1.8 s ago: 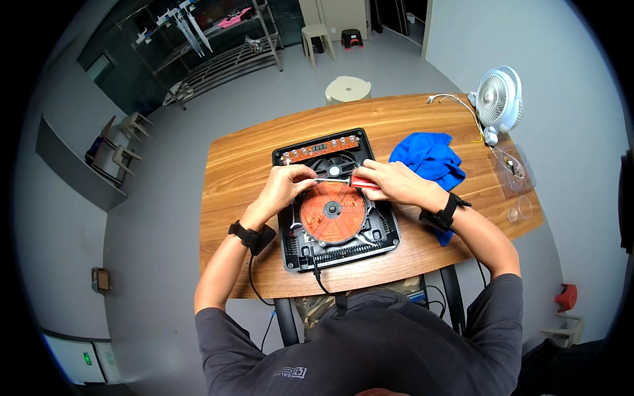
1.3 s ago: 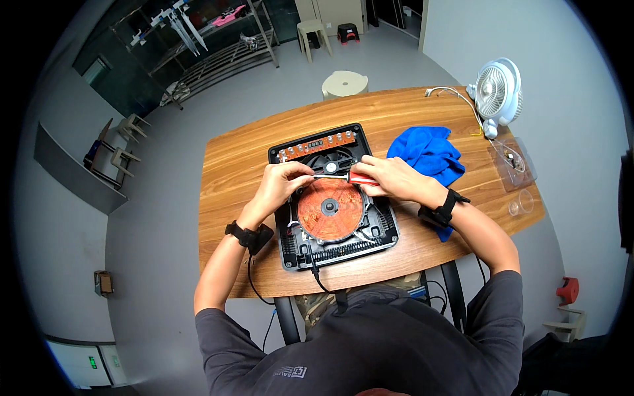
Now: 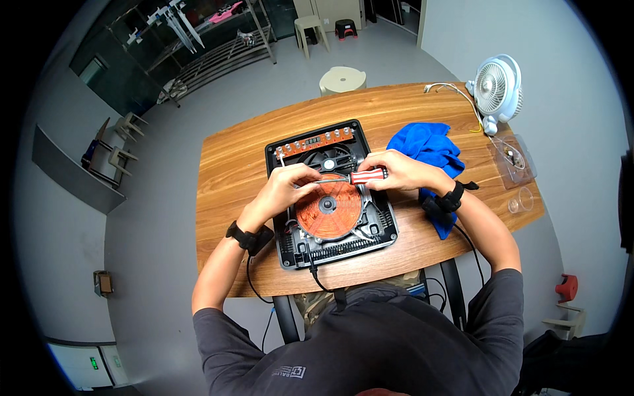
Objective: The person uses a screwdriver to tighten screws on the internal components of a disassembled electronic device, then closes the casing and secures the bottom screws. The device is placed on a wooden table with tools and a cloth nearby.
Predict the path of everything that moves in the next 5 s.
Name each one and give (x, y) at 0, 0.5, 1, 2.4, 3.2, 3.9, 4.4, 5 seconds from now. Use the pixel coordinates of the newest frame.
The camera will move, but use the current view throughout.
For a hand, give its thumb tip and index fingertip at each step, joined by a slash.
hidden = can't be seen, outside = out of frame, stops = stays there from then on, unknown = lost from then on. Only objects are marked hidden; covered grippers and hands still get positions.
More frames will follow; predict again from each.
red and white screwdriver: (355, 177) (363, 161) (378, 124) (355, 114) (354, 111) (349, 115) stops
small screw: (318, 182) (324, 164) (340, 143) hidden hidden hidden hidden hidden
left hand: (316, 185)/(318, 176) (308, 177)/(306, 153) (322, 176)/(321, 150) (326, 173)/(319, 160) stops
right hand: (368, 187)/(361, 174) (380, 170)/(379, 159) (392, 127)/(392, 113) (355, 115)/(355, 93) (349, 95)/(360, 88) (339, 95)/(351, 87) stops

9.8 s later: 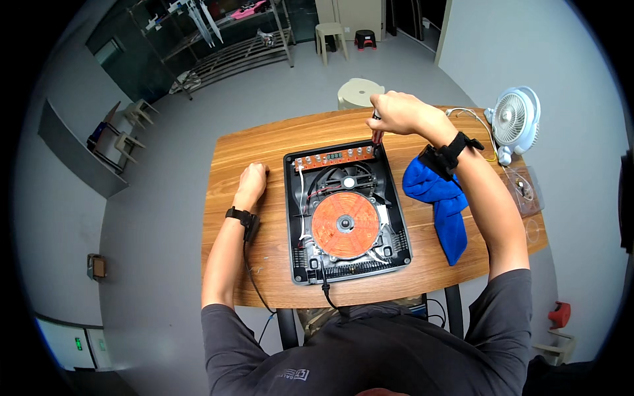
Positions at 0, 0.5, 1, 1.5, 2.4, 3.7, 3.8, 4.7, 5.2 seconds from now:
red and white screwdriver: (377, 135) (378, 134) (375, 133) (370, 122) (362, 126) (388, 124) (386, 124) (378, 126) (372, 126)
small screw: hidden hidden (315, 162) (318, 154) (323, 149) (379, 141) (378, 142) hidden hidden
left hand: (261, 172)/(265, 172) (264, 171)/(265, 172) (312, 165)/(311, 165) (314, 154)/(317, 154) (316, 149)/(320, 147) (338, 180)/(347, 162) stops
right hand: (370, 121)/(385, 113) (371, 121)/(385, 114) (365, 124)/(378, 116) (368, 110)/(379, 105) (374, 108)/(377, 111) (386, 114)/(398, 111) (383, 115)/(395, 111) (374, 111)/(378, 103) (359, 104)/(365, 96)

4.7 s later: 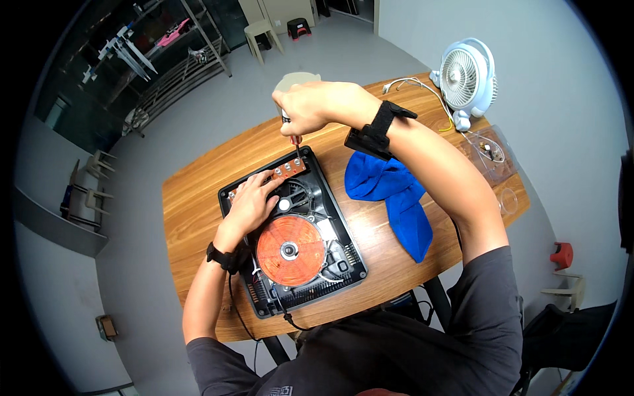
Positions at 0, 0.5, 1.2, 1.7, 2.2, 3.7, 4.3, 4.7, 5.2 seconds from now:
right hand: (284, 124)/(291, 110) (268, 121)/(276, 106) (279, 122)/(284, 112) (282, 123)/(291, 114) (277, 125)/(292, 119) (271, 127)/(286, 113) (279, 131)/(283, 110) (282, 120)/(285, 99) (278, 130)/(280, 119)

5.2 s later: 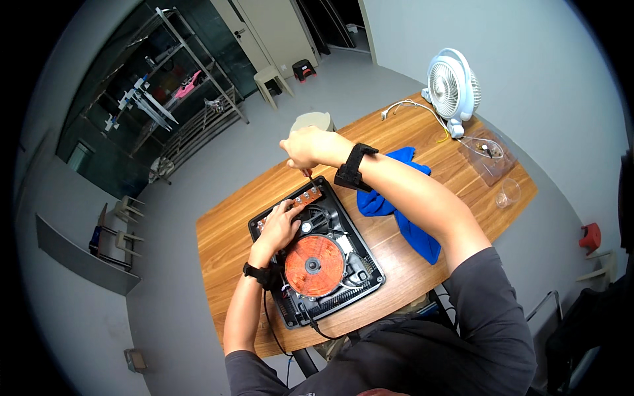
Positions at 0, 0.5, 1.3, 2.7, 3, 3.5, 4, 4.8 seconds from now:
red and white screwdriver: (307, 172) (312, 168) (335, 153) (383, 196) (383, 195) (372, 200) (372, 200) hidden
black induction cooker base with copper coil: (313, 255) (313, 255) (313, 255) (313, 255) (313, 255) (311, 252) (310, 253) (336, 243)
left hand: (297, 223)/(301, 207) (298, 225)/(301, 203) (268, 254)/(267, 244) (267, 266)/(264, 272) (262, 273)/(259, 278) (280, 271)/(271, 269) (279, 275)/(271, 269) (310, 262)/(304, 258)
right hand: (294, 164)/(295, 154) (308, 158)/(317, 158) (333, 146)/(346, 141) (383, 214)/(403, 197) (386, 208)/(402, 194) (365, 225)/(381, 221) (361, 229)/(376, 226) (393, 209)/(408, 213)

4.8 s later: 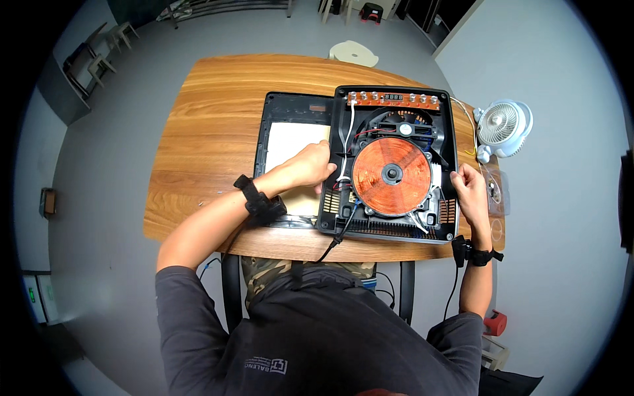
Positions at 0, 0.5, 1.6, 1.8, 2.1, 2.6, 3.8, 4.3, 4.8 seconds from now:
black induction cooker base with copper coil: (390, 164) (392, 164) (399, 168) (397, 166) (396, 162) (393, 164) (395, 159) (407, 167) (325, 148)
left hand: (334, 165)/(323, 158) (335, 164)/(323, 159) (346, 210)/(341, 218) (340, 207)/(339, 213) (343, 207)/(337, 212) (340, 210)/(334, 213) (330, 211)/(336, 200) (397, 119)/(387, 98) (298, 112)/(277, 80)
right hand: (452, 173)/(462, 185) (455, 168)/(465, 179) (450, 158)/(461, 168) (452, 162)/(462, 173) (452, 159)/(461, 170) (448, 157)/(457, 166) (445, 144)/(451, 153) (414, 123)/(432, 142) (356, 159)/(356, 165)

